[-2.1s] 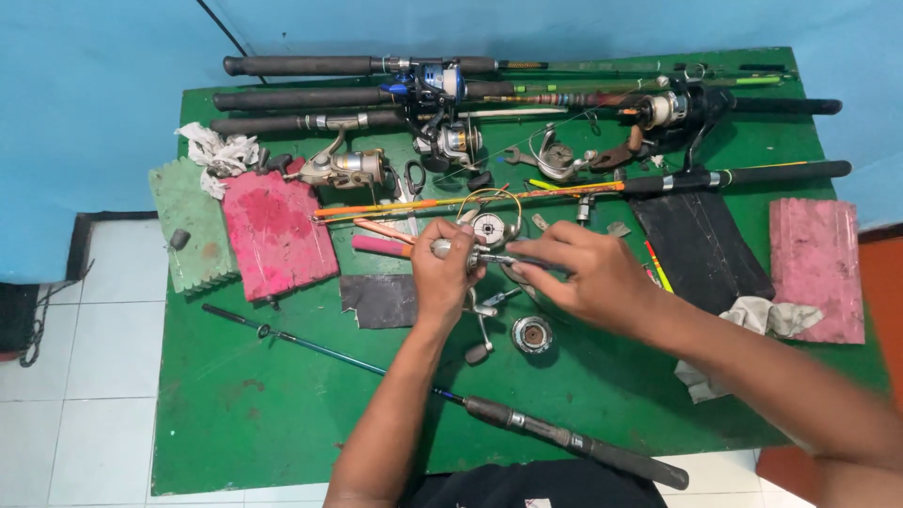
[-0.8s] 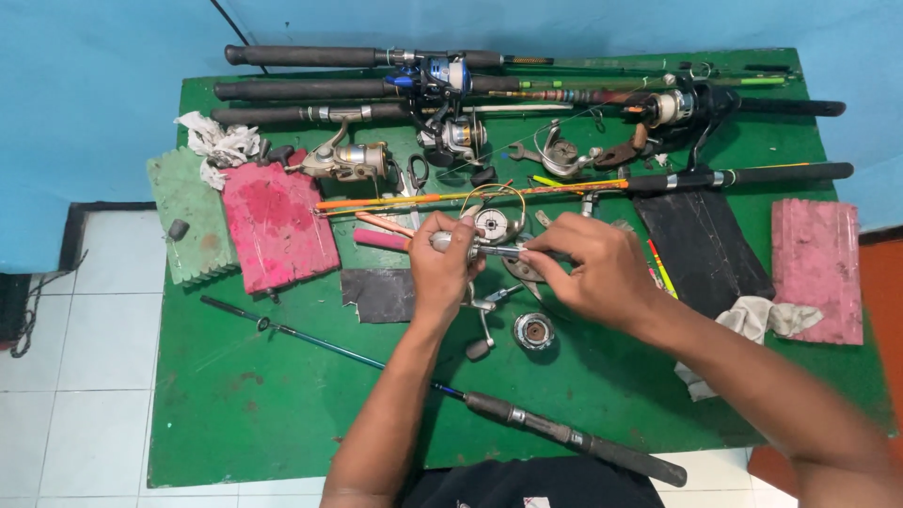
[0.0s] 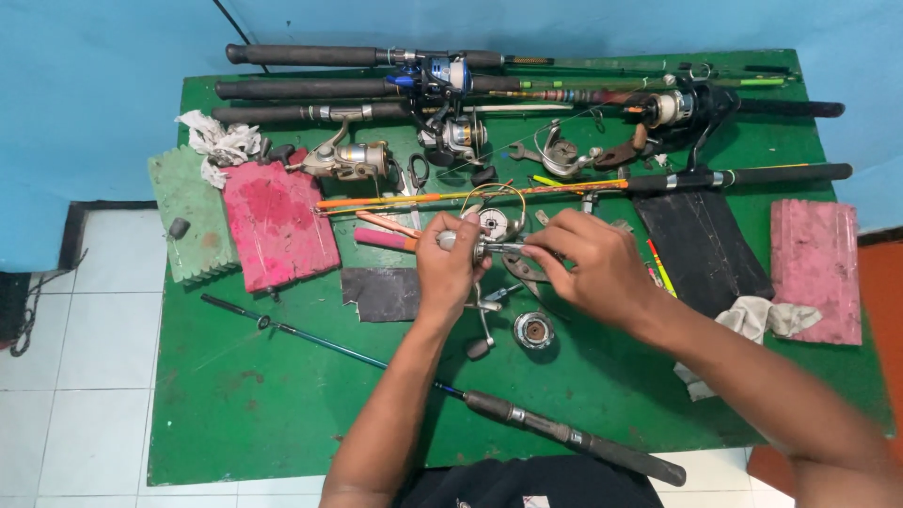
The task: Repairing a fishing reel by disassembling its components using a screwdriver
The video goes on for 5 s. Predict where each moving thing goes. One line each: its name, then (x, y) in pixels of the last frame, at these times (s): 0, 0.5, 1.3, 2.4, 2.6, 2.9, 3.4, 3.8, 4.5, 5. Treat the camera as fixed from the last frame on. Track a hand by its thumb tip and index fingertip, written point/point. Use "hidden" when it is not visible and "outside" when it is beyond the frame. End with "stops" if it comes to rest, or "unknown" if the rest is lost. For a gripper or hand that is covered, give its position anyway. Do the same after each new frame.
right hand: (530, 247)/(533, 245) (531, 250)/(531, 249) (524, 259)/(527, 246) (521, 253)/(516, 233) (524, 247)/(518, 237) (524, 252)/(517, 237) (510, 253)/(508, 237) (502, 253)/(499, 241) stops

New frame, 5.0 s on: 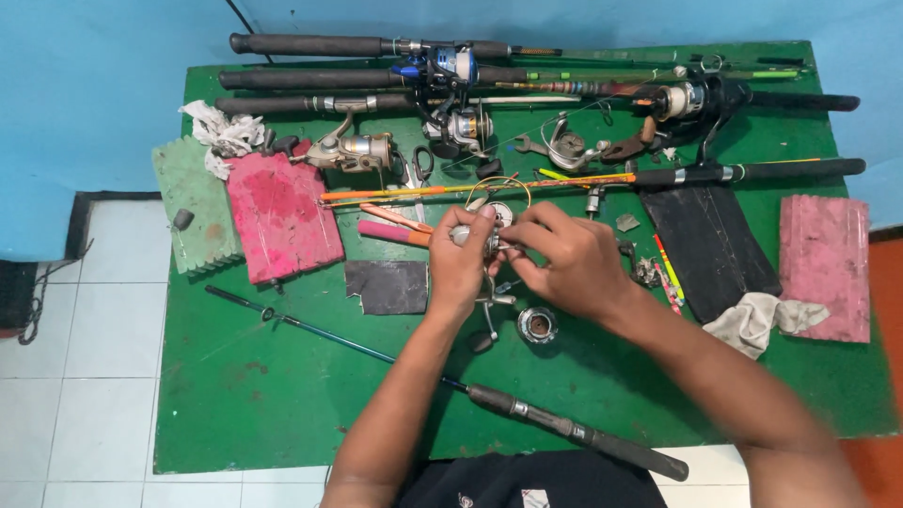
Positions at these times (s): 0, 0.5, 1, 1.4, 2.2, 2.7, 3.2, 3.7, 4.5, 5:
silver fishing reel body: (476, 240) (474, 239) (466, 230) (476, 229) (478, 240) (504, 278) (529, 250) (498, 244) (484, 259) (481, 259)
small dark-handled screwdriver: (523, 247) (549, 233) (585, 233) (575, 244) (575, 251) (574, 275) (600, 243) (592, 252) (547, 268) (547, 276)
left hand: (486, 208)/(484, 228) (482, 206)/(480, 228) (443, 204)/(466, 204) (483, 232)/(480, 200) (465, 210)/(495, 214) (518, 242)/(525, 244) (511, 228)/(546, 233) (489, 214)/(509, 226) (484, 213)/(497, 240) (481, 215)/(491, 245)
right hand: (510, 246)/(506, 235) (526, 235)/(529, 226) (568, 236)/(572, 225) (566, 251)/(565, 240) (567, 254)/(565, 245) (545, 281)/(544, 255) (583, 241)/(575, 237) (580, 263)/(601, 220) (555, 272)/(536, 256) (550, 281)/(531, 265)

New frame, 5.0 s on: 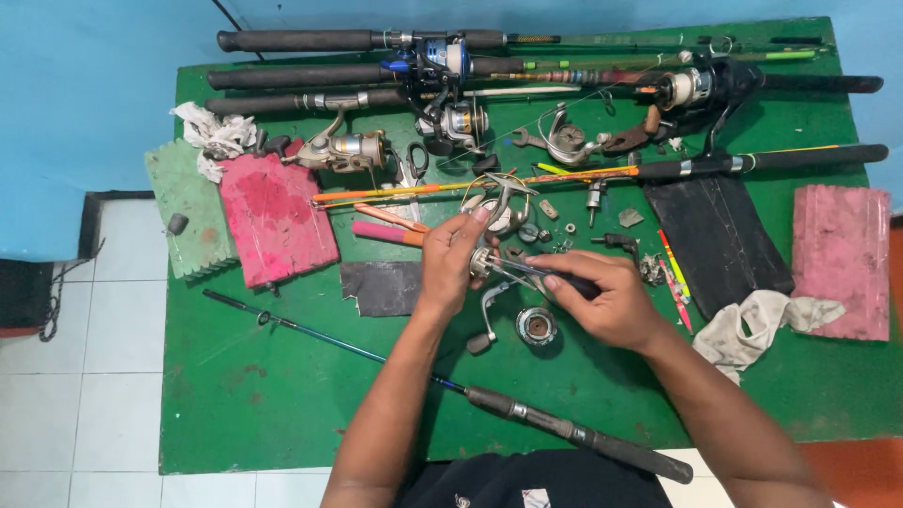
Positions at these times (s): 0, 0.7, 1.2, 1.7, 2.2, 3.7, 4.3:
small dark-handled screwdriver: (547, 275) (539, 277) (535, 276) (530, 280) (521, 276) (530, 287) (526, 288)
left hand: (479, 210)/(491, 240) (484, 217)/(480, 244) (484, 217)/(484, 244) (487, 219)/(482, 246) (488, 216)/(485, 247) (484, 223)/(484, 250) (490, 229)/(483, 255)
right hand: (550, 281)/(531, 264) (550, 286)/(524, 265) (549, 277)/(521, 261) (538, 285)/(519, 270) (546, 291)/(519, 268) (547, 298)/(516, 268) (539, 293)/(508, 269)

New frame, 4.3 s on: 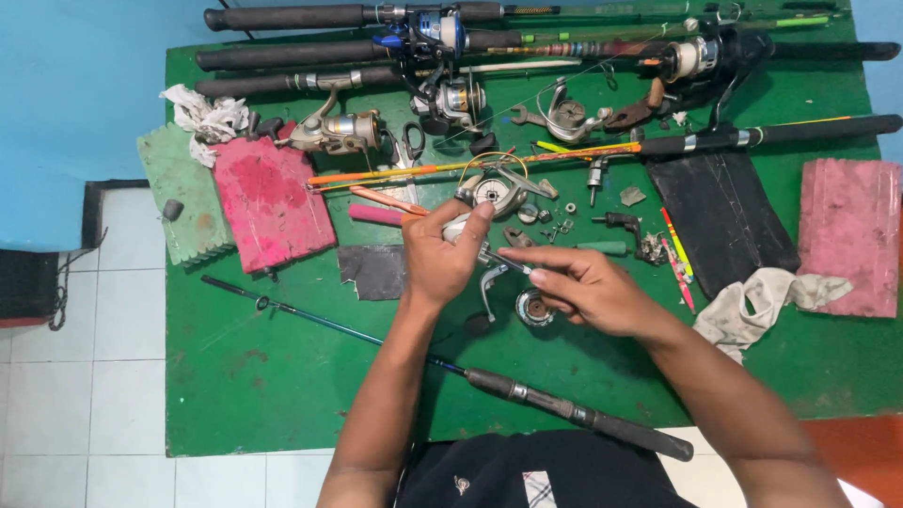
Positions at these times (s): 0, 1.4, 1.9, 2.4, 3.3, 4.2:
small dark-handled screwdriver: (525, 270) (523, 263) (514, 261) (505, 253) (529, 257) (525, 260)
right hand: (539, 274)/(507, 250) (539, 266)/(513, 248) (528, 265)/(509, 249) (530, 271)/(507, 251) (540, 264)/(524, 251) (542, 257)/(524, 255)

